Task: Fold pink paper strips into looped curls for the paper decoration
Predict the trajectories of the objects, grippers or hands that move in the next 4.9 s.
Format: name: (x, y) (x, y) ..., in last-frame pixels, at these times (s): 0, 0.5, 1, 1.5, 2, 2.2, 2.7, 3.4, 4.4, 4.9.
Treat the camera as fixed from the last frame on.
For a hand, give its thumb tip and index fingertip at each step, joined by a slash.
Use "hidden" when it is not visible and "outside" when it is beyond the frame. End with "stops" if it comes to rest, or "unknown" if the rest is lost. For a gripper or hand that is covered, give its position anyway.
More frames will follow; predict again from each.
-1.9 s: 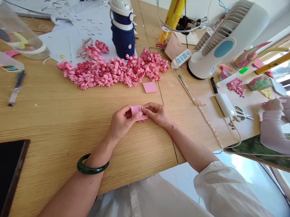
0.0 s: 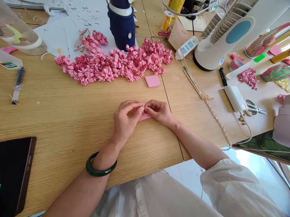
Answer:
pink fringed paper piece: (143, 115) (142, 116) (142, 116) (142, 117) (142, 117) (142, 118) (142, 117) (139, 116) (140, 120) (141, 120)
left hand: (143, 107)/(144, 106) (142, 108)/(142, 109) (143, 108)/(143, 109) (143, 109)/(144, 110) (142, 109)/(143, 110) (143, 110)/(143, 111) (142, 108)/(142, 108) (140, 105)/(140, 107) (138, 105)/(141, 104) (137, 106)/(142, 105)
right hand: (142, 108)/(144, 110) (145, 105)/(145, 104) (143, 108)/(144, 107) (145, 107)/(145, 108) (144, 108)/(143, 109) (145, 108)/(144, 109) (146, 110)/(142, 110) (150, 104)/(142, 102) (150, 101)/(148, 103) (145, 112)/(144, 114)

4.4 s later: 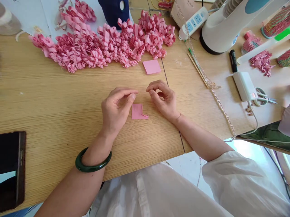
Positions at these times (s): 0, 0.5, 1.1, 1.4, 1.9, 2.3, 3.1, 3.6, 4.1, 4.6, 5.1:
pink fringed paper piece: (138, 112) (139, 112) (140, 107) (139, 102) (141, 104) (141, 101) (143, 102) (141, 106) (144, 104) (147, 105) (146, 106)
left hand: (135, 95)/(138, 94) (134, 96)/(140, 95) (144, 103)/(144, 101) (138, 96)/(138, 95) (140, 96)/(139, 96) (133, 94)/(137, 92) (138, 95)/(139, 96) (138, 97)/(139, 99) (135, 93)/(137, 91) (138, 92)/(142, 99) (138, 93)/(142, 101)
right hand: (148, 90)/(147, 93) (143, 103)/(143, 105) (142, 99)/(144, 100) (148, 91)/(144, 88) (139, 98)/(140, 99) (142, 98)/(143, 101) (142, 97)/(141, 99) (140, 101)/(137, 102) (141, 96)/(143, 100) (141, 97)/(142, 102) (142, 99)/(142, 103)

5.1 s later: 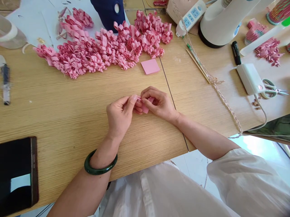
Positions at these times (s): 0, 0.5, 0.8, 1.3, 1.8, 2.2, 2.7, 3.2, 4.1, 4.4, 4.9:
left hand: (137, 94)/(142, 101) (138, 96)/(139, 103) (139, 98)/(140, 102) (135, 94)/(140, 102) (139, 98)/(140, 103) (139, 99)/(140, 101) (135, 94)/(139, 102) (139, 96)/(140, 103) (140, 97)/(140, 100) (139, 96)/(141, 94) (139, 96)/(141, 98)

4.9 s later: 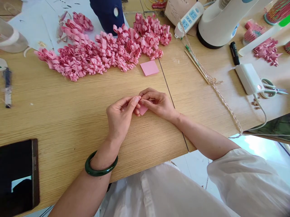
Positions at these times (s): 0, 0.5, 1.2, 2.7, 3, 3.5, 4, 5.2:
pink fringed paper piece: (143, 108) (142, 107) (142, 104) (139, 104) (137, 100) (136, 98) (134, 101) (132, 101)
left hand: (138, 97)/(141, 99) (137, 97)/(139, 101) (136, 96)/(139, 95) (141, 102)/(143, 102) (127, 94)/(121, 85) (142, 99)/(133, 88) (140, 100)/(132, 88) (137, 102)/(132, 88)
right hand: (138, 102)/(139, 105) (139, 99)/(139, 104) (139, 99)/(142, 101) (141, 101)/(138, 103) (144, 96)/(144, 99) (143, 95)/(145, 97) (141, 97)/(143, 99) (139, 100)/(141, 102)

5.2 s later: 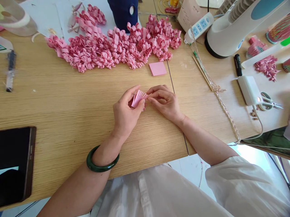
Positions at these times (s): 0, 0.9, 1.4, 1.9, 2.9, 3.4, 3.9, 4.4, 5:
right hand: (147, 99)/(147, 101) (147, 98)/(147, 101) (148, 97)/(148, 101) (148, 98)/(148, 102) (147, 100)/(152, 102) (148, 101)/(152, 103) (147, 102)/(151, 103) (147, 102)/(152, 103) (147, 100)/(153, 101)

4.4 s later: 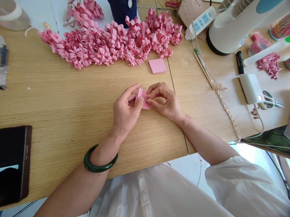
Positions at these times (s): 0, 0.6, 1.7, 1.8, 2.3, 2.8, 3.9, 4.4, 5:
right hand: (146, 100)/(151, 101) (147, 99)/(153, 100) (148, 98)/(151, 96) (153, 91)/(153, 93) (149, 92)/(149, 95) (148, 93)/(148, 95) (149, 94)/(149, 98) (147, 95)/(151, 99) (145, 98)/(151, 99)

